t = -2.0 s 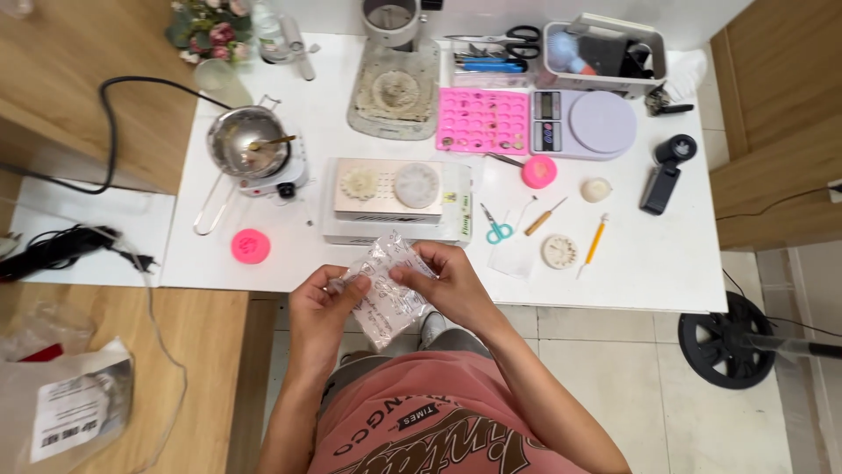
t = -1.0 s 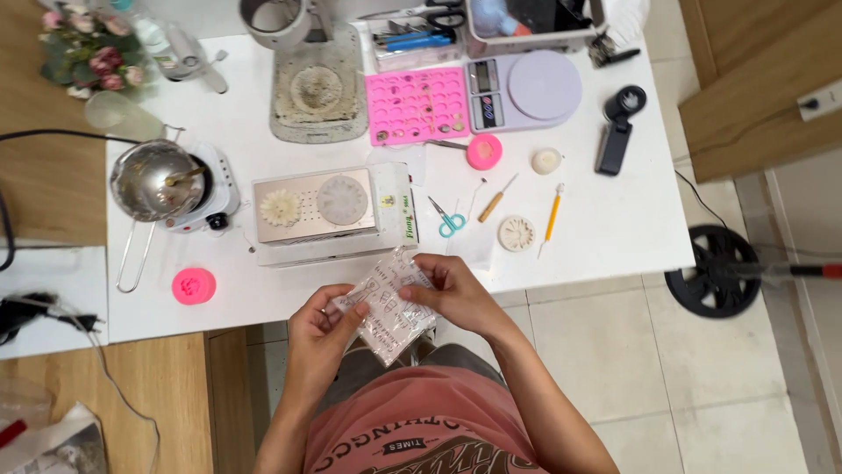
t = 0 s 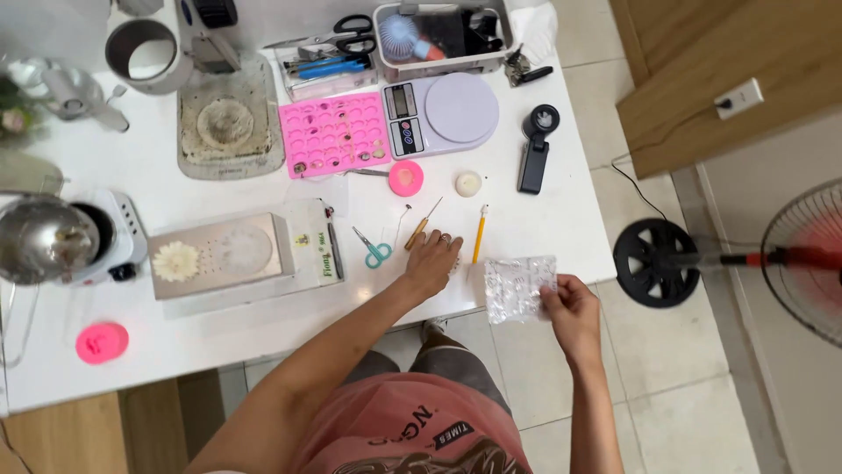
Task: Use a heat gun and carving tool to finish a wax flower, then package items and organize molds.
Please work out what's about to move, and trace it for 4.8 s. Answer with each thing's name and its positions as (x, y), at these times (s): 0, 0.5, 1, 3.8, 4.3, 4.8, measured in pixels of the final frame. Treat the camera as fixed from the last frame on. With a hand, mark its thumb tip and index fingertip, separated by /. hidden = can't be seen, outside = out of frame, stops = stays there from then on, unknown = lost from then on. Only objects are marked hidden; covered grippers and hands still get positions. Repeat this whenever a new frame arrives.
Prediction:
single printed clear pouch: (520, 288) (544, 236) (512, 223) hidden hidden hidden
small round cream flower mold: (450, 257) (430, 241) hidden hidden hidden hidden
left hand: (441, 271)/(455, 237) (446, 240)/(435, 222) (504, 265)/(508, 226) unknown
right hand: (543, 288)/(541, 282) (560, 242)/(564, 239) (518, 182)/(561, 157) unknown

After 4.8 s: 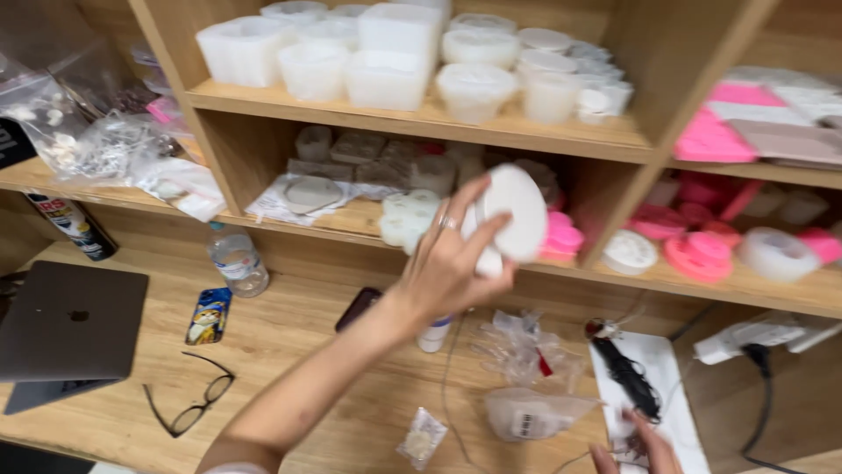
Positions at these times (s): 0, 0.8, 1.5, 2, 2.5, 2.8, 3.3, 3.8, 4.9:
large round white multi-cavity mold: (516, 213) (541, 196) (532, 197) stops
small white rounded-square mold: (485, 255) (448, 213) (438, 214) stops
flat grey square mold: (313, 194) (313, 194) (302, 175) (229, 178) (224, 201) (254, 203) (271, 216) stops
stack of printed pouches: (305, 201) (305, 201) (305, 201) (286, 202) (297, 169) (298, 186) (345, 359) (386, 418) outside
left hand: (511, 259)/(505, 216) (451, 221)/(441, 191) (285, 171)/(290, 182) (199, 190)/(209, 190) (193, 216)/(195, 208) (280, 224)/(278, 208) (327, 349)/(355, 346) (372, 407)/(389, 403) (432, 473)/(443, 445)

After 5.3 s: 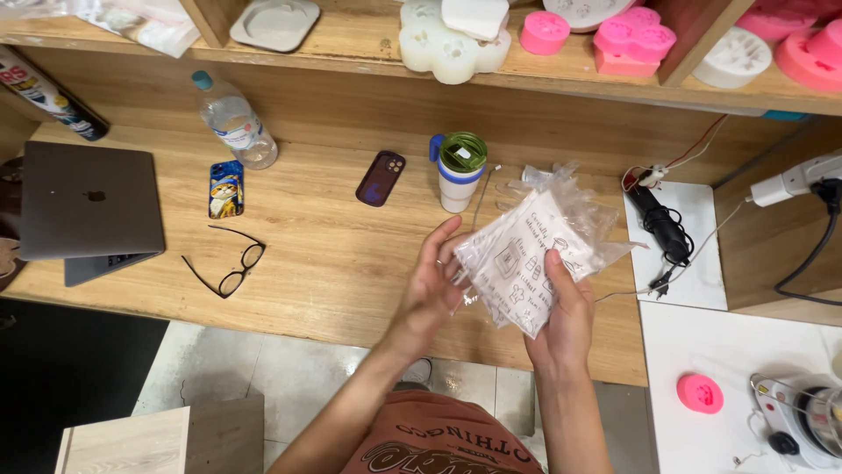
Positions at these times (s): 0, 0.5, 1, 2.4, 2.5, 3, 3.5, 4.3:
small white rounded-square mold: (474, 15) (474, 15) (474, 15) (476, 5) (480, 14) outside outside outside
flat grey square mold: (275, 22) (275, 22) (276, 29) (315, 14) (314, 19) stops
stack of printed pouches: (529, 258) (464, 261) (452, 157) (308, 29) stops
translucent scalloped flower mold: (451, 43) (451, 43) (451, 43) (451, 43) (451, 43) (451, 43) (451, 43) (452, 25)
left hand: (478, 294)/(464, 224) (449, 279)/(419, 236) (297, 70)/(273, 28) (302, 13)/(290, 18) (303, 19)/(292, 22) (272, 43)/(259, 20) (280, 39)/(265, 13) (415, 41)/outside
right hand: (543, 257)/(535, 239) (480, 263)/(480, 233) (460, 173)/(485, 138) (441, 18)/outside (447, 36)/outside outside outside (452, 43)/(473, 16)

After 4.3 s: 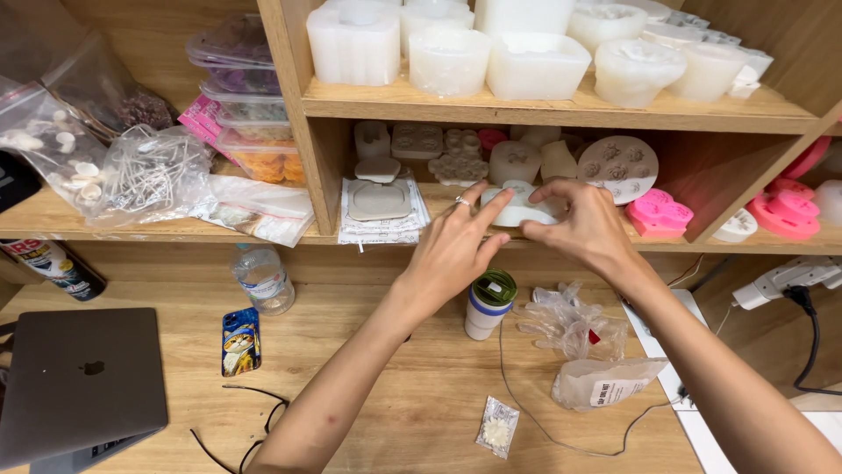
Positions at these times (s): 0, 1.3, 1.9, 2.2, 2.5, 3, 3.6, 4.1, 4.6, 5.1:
large round white multi-cavity mold: (617, 169) (617, 169) (585, 162) (548, 200) (551, 210) (537, 207) (540, 199) (541, 209) (542, 211) (516, 203)
translucent scalloped flower mold: (518, 207) (466, 201) stops
small round pink mold: (582, 205) (582, 205) (582, 205) (589, 202) (596, 199) (548, 163) (547, 173) stops
cream pear-shaped mold: (558, 161) (558, 161) (558, 161) hidden hidden hidden (587, 175) (576, 176) (586, 181) (586, 181)
left hand: (504, 232)/(505, 185) (478, 266)/(468, 230) (521, 274)/(514, 243) (580, 252)/(569, 199) (557, 249)/(567, 215) (545, 248)/(554, 211) (519, 210)/(524, 191) (570, 246)/(548, 220) (571, 246)/(561, 215) (511, 420)/(502, 417)
right hand: (528, 227)/(537, 201) (519, 159)/(528, 133) (618, 145)/(619, 126) (572, 174)/(572, 161) (594, 209)/(580, 173) (557, 181)/(542, 156) (574, 196)/(574, 164) (584, 172)/(603, 174) (608, 194)/(634, 177) outside

